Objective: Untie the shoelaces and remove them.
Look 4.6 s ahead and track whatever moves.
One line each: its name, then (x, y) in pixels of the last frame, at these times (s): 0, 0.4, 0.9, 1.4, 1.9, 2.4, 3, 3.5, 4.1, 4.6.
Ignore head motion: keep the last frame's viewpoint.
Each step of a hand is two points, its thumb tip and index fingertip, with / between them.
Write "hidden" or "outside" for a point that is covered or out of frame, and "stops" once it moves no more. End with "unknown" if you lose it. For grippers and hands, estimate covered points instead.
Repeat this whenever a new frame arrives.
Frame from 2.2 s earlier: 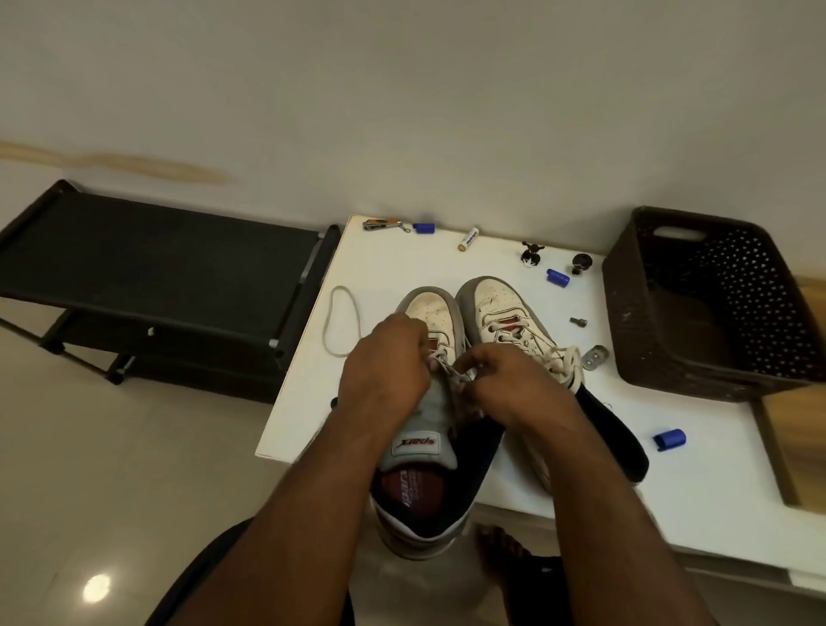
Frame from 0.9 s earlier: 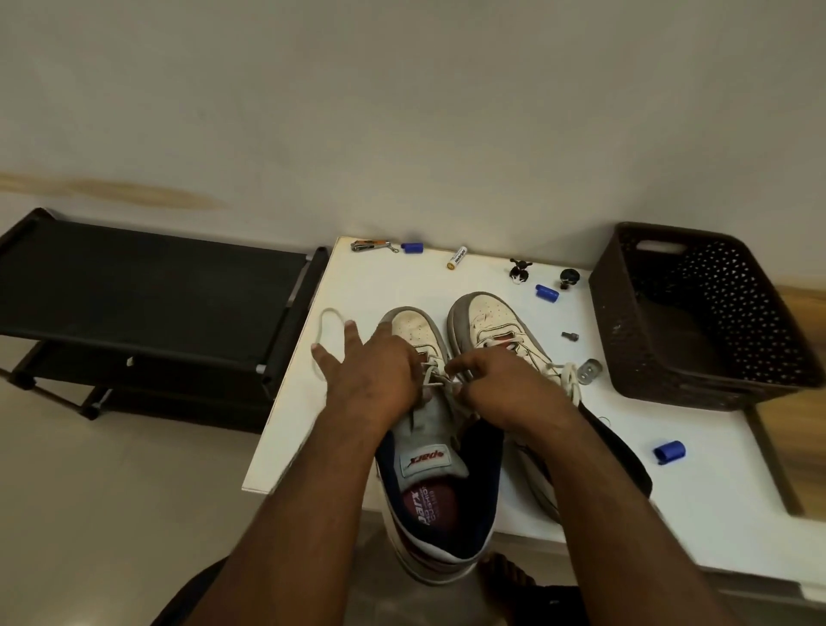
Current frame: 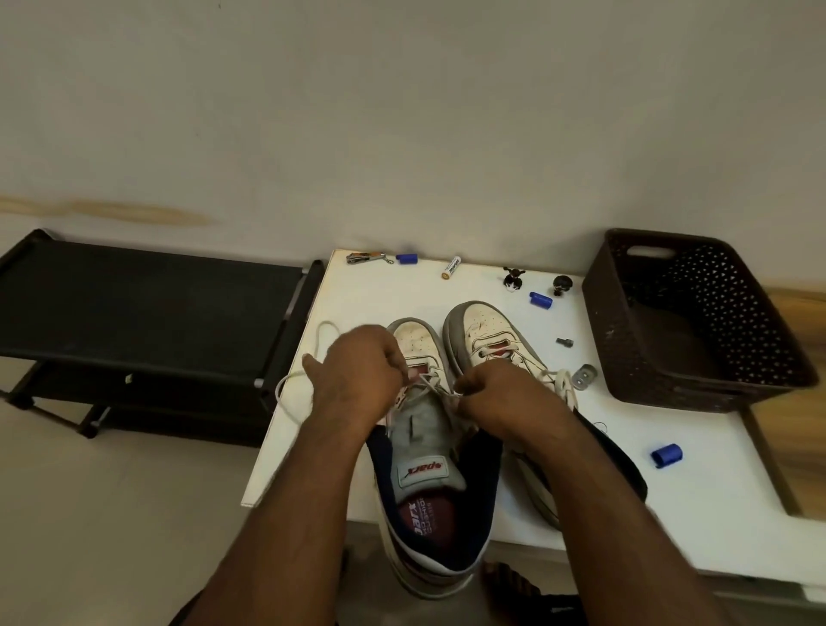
white shoelace: (419, 379) (358, 411) (430, 384) (450, 368) (476, 333) (408, 385) (421, 382) (435, 384) stops
left hand: (412, 359)/(404, 366) (375, 323)/(314, 257) (376, 411)/(389, 398) (384, 407)/(398, 391) (384, 405)/(396, 392) (383, 404)/(394, 390) (397, 372)/(406, 362) (428, 383)/(424, 381) (433, 353)/(421, 369) (430, 375)/(412, 364)
right hand: (455, 400)/(451, 389) (432, 398)/(406, 357) (459, 367)/(449, 362) (479, 333)/(475, 331) (493, 290)/(495, 294) (417, 378)/(416, 375) (435, 365)/(452, 381) (449, 380)/(440, 359) (432, 400)/(426, 387) (442, 392)/(428, 381)

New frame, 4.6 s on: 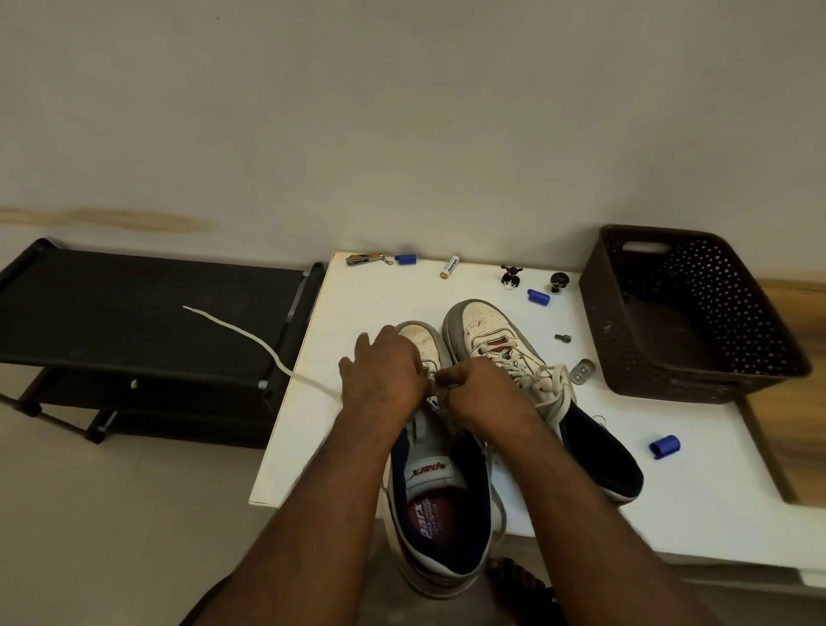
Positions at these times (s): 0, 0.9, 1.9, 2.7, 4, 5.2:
white and grey sneaker: (435, 462) (427, 470) (433, 489) (425, 488) (434, 481) (437, 453)
white shoelace: (431, 385) (392, 399) (399, 412) (386, 355) (416, 342) (324, 371)
left hand: (431, 372)/(413, 362) (396, 360)/(426, 327) (424, 378)/(442, 343) (385, 323)/(370, 281) (401, 316)/(423, 312) (302, 317)/(290, 314)
right hand: (442, 388)/(429, 378) (412, 405)/(428, 402) (448, 419)/(445, 418) (440, 417)/(443, 424) (462, 416)/(465, 417) (471, 386)/(478, 391)

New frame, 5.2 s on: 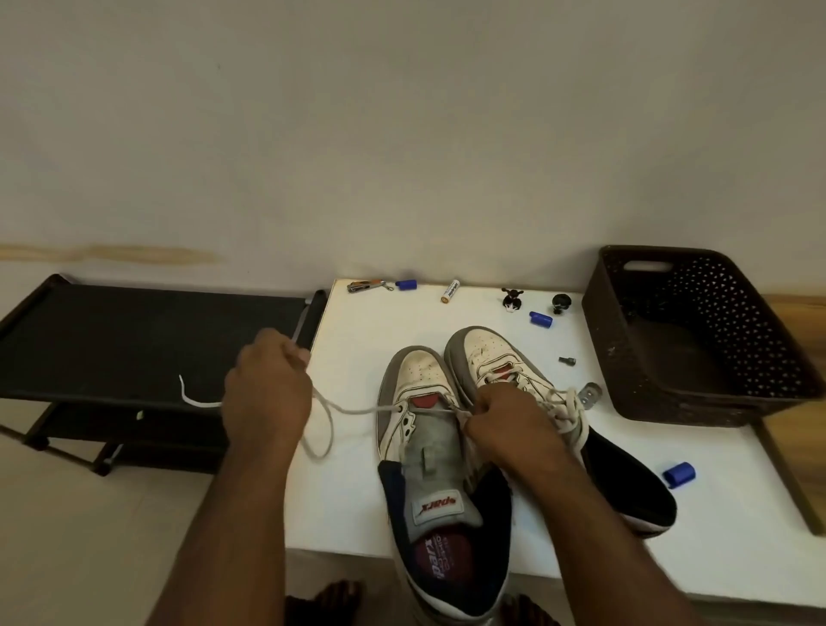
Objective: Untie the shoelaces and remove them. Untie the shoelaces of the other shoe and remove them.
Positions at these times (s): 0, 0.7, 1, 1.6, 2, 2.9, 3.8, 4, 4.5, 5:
white and grey sneaker: (439, 488) (439, 475) (434, 477) (435, 470) (432, 470) (434, 470) (360, 398) stops
white shoelace: (323, 404) (318, 365) (358, 395) (314, 350) (368, 385) (299, 378) (290, 402) (397, 441) (797, 475) (709, 509)
left hand: (300, 349)/(289, 347) (258, 332)/(265, 329) (385, 351)/(374, 350) (271, 324)/(284, 329) (402, 369)/(378, 378) (324, 369)/(317, 367) (266, 335)/(279, 347) (376, 246)/(390, 273) (811, 467)/(815, 472) (710, 480)/(703, 464)
right hand: (472, 416)/(479, 422) (471, 405)/(477, 413) (465, 408)/(469, 414) (468, 400)/(474, 409) (464, 403)/(468, 411) (464, 401)/(466, 404) (384, 338)/(376, 345) (419, 421)/(322, 463) outside (741, 439)/(750, 423)

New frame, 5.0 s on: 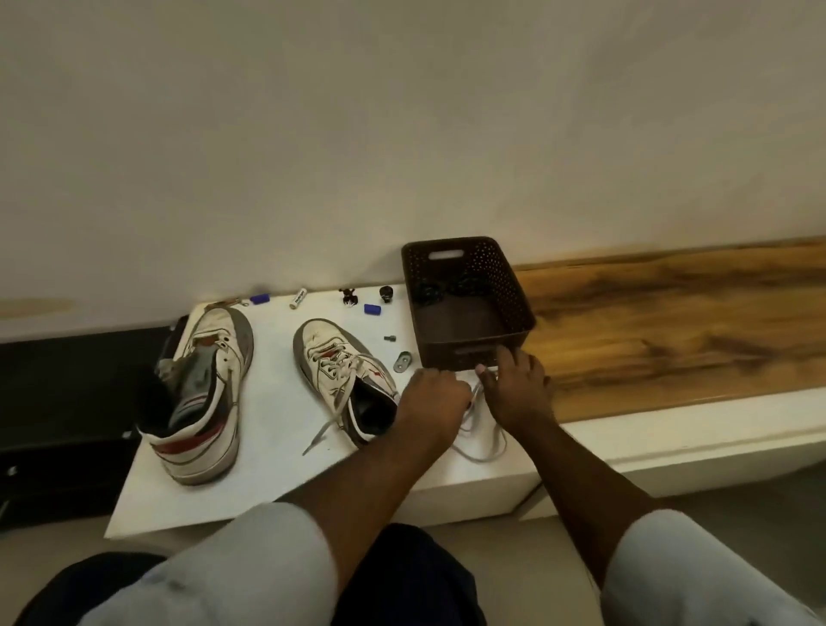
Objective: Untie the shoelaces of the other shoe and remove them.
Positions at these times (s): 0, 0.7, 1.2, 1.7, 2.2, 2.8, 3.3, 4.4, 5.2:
white and grey sneaker: (351, 383) (304, 432) (290, 410) (289, 407) (280, 403) (277, 394) (273, 390) (259, 388) (259, 388)
white shoelace: (343, 374) (343, 374) (294, 373) (274, 373) (294, 370) (283, 360) (282, 355) (268, 345) (251, 357)
left hand: (450, 398)/(454, 390) (265, 446)/(263, 419) (270, 401)/(252, 406) (85, 306)/(88, 318) (269, 402)/(274, 336) (284, 384)/(257, 311) (277, 372)/(256, 314) (253, 329)/(217, 279) (154, 289)/(144, 282)
right hand: (482, 368)/(497, 356) (320, 439)/(315, 460) (309, 347)/(300, 379) (377, 308)/(366, 316) (277, 399)/(276, 405) (294, 380)/(286, 388) (284, 372)/(289, 357) (303, 330)/(299, 307) (348, 300)/(342, 302)

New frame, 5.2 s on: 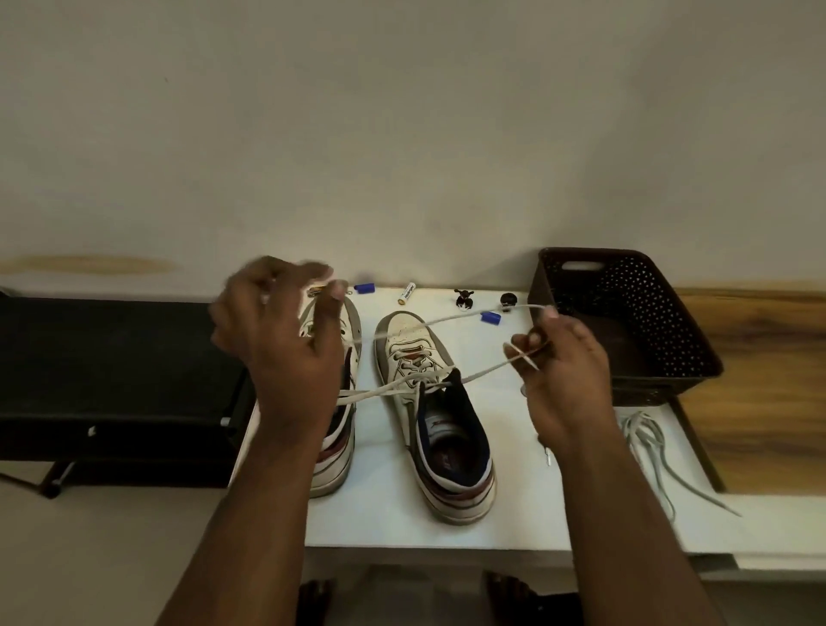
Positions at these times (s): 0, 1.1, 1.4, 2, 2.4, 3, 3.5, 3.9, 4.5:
white shoelace: (419, 372) (443, 379) (442, 379) (423, 363) (438, 378) (435, 374) (427, 366) (429, 371) (435, 370)
left hand: (336, 277)/(321, 266) (416, 398)/(445, 348) (444, 372)/(443, 369) (383, 319)/(391, 316) (439, 366)/(440, 362) (440, 373)/(438, 354) (397, 328)/(372, 302) (418, 385)/(408, 391) (423, 384)/(414, 377)
right hand: (532, 315)/(529, 317) (476, 401)/(474, 363) (460, 397)/(462, 348) (462, 394)/(454, 365) (459, 393)/(451, 364) (455, 389)/(451, 361) (455, 382)/(447, 366) (459, 389)/(468, 373) (448, 393)/(439, 350)

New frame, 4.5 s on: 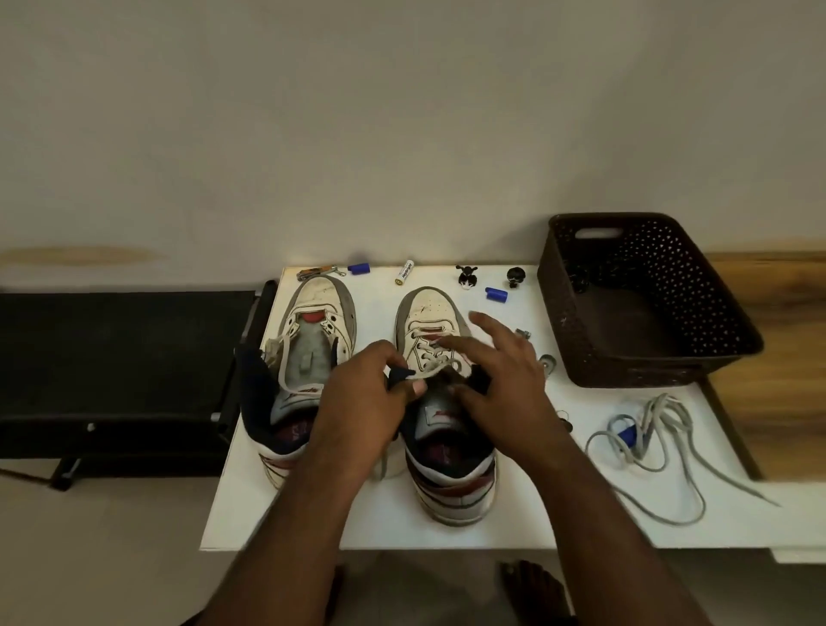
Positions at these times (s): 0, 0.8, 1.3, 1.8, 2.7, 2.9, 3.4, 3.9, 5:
white and grey sneaker: (443, 405) (434, 404) (434, 405) (437, 407) (435, 411) (438, 413) (440, 414) (440, 437) (441, 432)
white shoelace: (432, 359) (458, 349) (450, 346) (432, 357) (430, 368) (428, 375) (436, 368) (441, 384) (422, 374)
left hand: (419, 375)/(409, 368) (396, 350)/(399, 360) (398, 353)/(404, 358) (422, 377)/(424, 372) (404, 390)/(415, 359) (405, 393)/(407, 360) (425, 374)/(434, 329) (430, 376)/(433, 369) (398, 341)/(406, 345)
right hand: (448, 384)/(437, 336) (562, 313)/(568, 308) (484, 309)/(478, 310) (477, 330)/(481, 335) (456, 381)/(455, 371) (463, 394)/(466, 387) (458, 377)/(446, 363) (459, 394)/(439, 380) (456, 392)/(440, 381)

